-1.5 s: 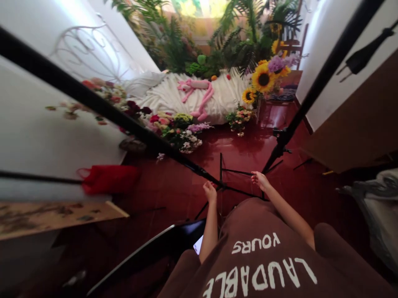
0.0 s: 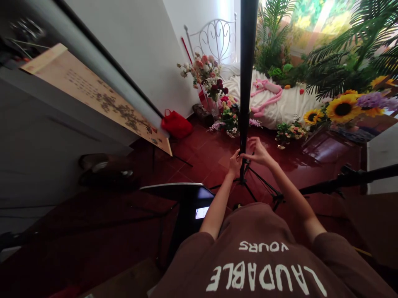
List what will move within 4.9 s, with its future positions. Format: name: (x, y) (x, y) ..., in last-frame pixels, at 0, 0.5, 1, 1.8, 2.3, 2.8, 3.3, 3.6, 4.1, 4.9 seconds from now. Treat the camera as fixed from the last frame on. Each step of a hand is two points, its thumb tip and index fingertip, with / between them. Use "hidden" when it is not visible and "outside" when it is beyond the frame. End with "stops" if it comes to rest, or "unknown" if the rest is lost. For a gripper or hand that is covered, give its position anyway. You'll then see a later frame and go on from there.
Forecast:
black light stand with clamp: (354, 179) (354, 179) (354, 179) (354, 179) (354, 179) (354, 179) (354, 179) (358, 170) (362, 170) (370, 168)
black light stand: (244, 116) (244, 115) (245, 120) (244, 126) (244, 128) (245, 121) stops
left hand: (244, 153)/(242, 150) (244, 154)/(243, 150) (244, 154)/(243, 149) (244, 153)/(243, 150) (243, 152)/(243, 150) (250, 172)/(250, 170) (319, 183)/(322, 178) (334, 186)/(336, 182) (334, 187)/(335, 182) unknown
right hand: (242, 156)/(248, 143) (232, 112)/(233, 108) (234, 136)/(238, 134) (246, 165)/(251, 165) (248, 162)/(251, 167) (273, 182)/(274, 182) (337, 198)/(334, 201) (343, 193)/(340, 197) (340, 195)/(347, 197) (338, 172)/(338, 177)

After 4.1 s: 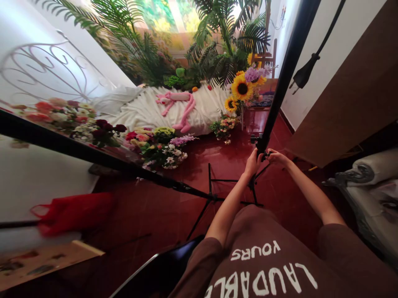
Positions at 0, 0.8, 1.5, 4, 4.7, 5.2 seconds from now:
black light stand with clamp: (268, 129) (268, 126) (272, 111) (255, 144) stops
black light stand: (127, 168) (127, 168) (127, 168) (127, 168) (124, 163) (113, 162)
right hand: (268, 157)/(272, 154) (254, 143)/(257, 147) (262, 138)/(264, 129) (204, 185)/(203, 188) (184, 194)/(190, 191) (184, 194)/(191, 189)

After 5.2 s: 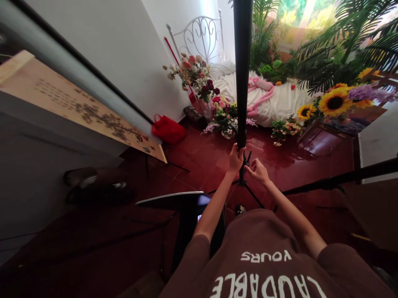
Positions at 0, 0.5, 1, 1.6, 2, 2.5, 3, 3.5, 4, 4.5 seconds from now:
black light stand with clamp: (367, 172) (367, 172) (367, 172) (367, 172) (367, 172) outside outside outside (396, 161) (368, 165)
left hand: (243, 147)/(243, 146) (242, 137)/(244, 138) (239, 144)/(244, 141) (270, 181)/(270, 178) (322, 179)/(323, 175) (337, 182)/(337, 178) (337, 181)/(337, 179) (339, 182)/(338, 180) (338, 183)/(338, 178) (335, 182)/(336, 175)
right hand: (246, 167)/(251, 167) (248, 161)/(248, 169) (246, 166)/(251, 168) (296, 188)/(298, 188) (341, 194)/(338, 196) (341, 192)/(344, 193) (340, 191)/(349, 196) outside (387, 156)/outside (346, 175)/(361, 165)

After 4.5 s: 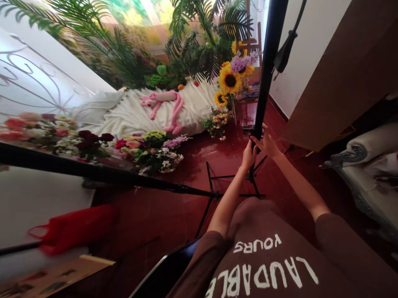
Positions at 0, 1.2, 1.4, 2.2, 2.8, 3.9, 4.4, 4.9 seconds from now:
black light stand with clamp: (259, 120) (262, 129) stops
black light stand: (121, 177) (121, 177) (121, 177) (121, 177) (116, 172) (114, 171) (120, 175) (123, 173)
left hand: (257, 145)/(255, 138) (239, 163)/(240, 159) (198, 190)/(201, 189) (167, 187)/(169, 184) (167, 186)/(173, 183) (172, 186)/(169, 182) stops
right hand: (252, 138)/(255, 124) (266, 148)/(266, 153) (237, 164)/(239, 168) (184, 187)/(188, 194) (180, 193)/(189, 188) (126, 193)/(129, 178) (169, 195)/(172, 182) (185, 185)/(189, 193)

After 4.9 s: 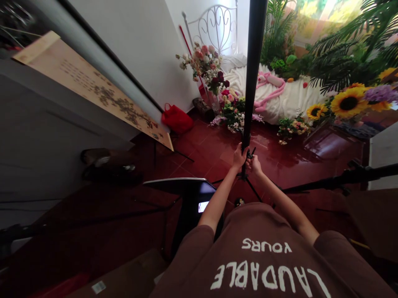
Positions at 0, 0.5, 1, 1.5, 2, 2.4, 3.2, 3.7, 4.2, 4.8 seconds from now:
black light stand with clamp: (357, 175) (357, 175) (357, 175) (359, 171) (359, 170) (362, 167) (388, 163) outside outside outside
left hand: (248, 147)/(246, 143) (244, 151)/(243, 146) (280, 175)/(280, 172) (339, 183)/(340, 178) (339, 184)/(339, 180) (339, 184)/(338, 179) (334, 184)/(336, 177) (338, 184)/(338, 178) stops
right hand: (252, 154)/(251, 162) (256, 163)/(258, 165) (303, 190)/(304, 192) (349, 190)/(346, 192) (343, 190)/(343, 192) (334, 199)/(329, 196) (360, 166)/(367, 170) (388, 173)/(393, 176) (346, 198)/(355, 190) (344, 193)/(349, 191)

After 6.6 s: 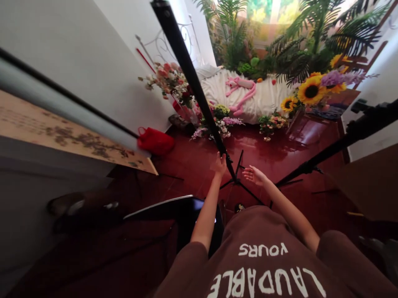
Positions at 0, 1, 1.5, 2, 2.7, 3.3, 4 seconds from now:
black light stand with clamp: (361, 130) (361, 130) (361, 130) (361, 130) (361, 130) (361, 130) (347, 128)
left hand: (224, 153)/(224, 152) (224, 154)/(224, 152) (220, 145)/(219, 142) (216, 136)/(216, 133) (221, 163)/(220, 158) (293, 168)/(294, 165) (313, 164)/(314, 161)
right hand: (250, 167)/(246, 169) (228, 163)/(231, 165) (227, 164)/(233, 163) (229, 158)/(232, 166) (238, 163)/(242, 165) (313, 174)/(312, 179) (316, 172)/(320, 172)

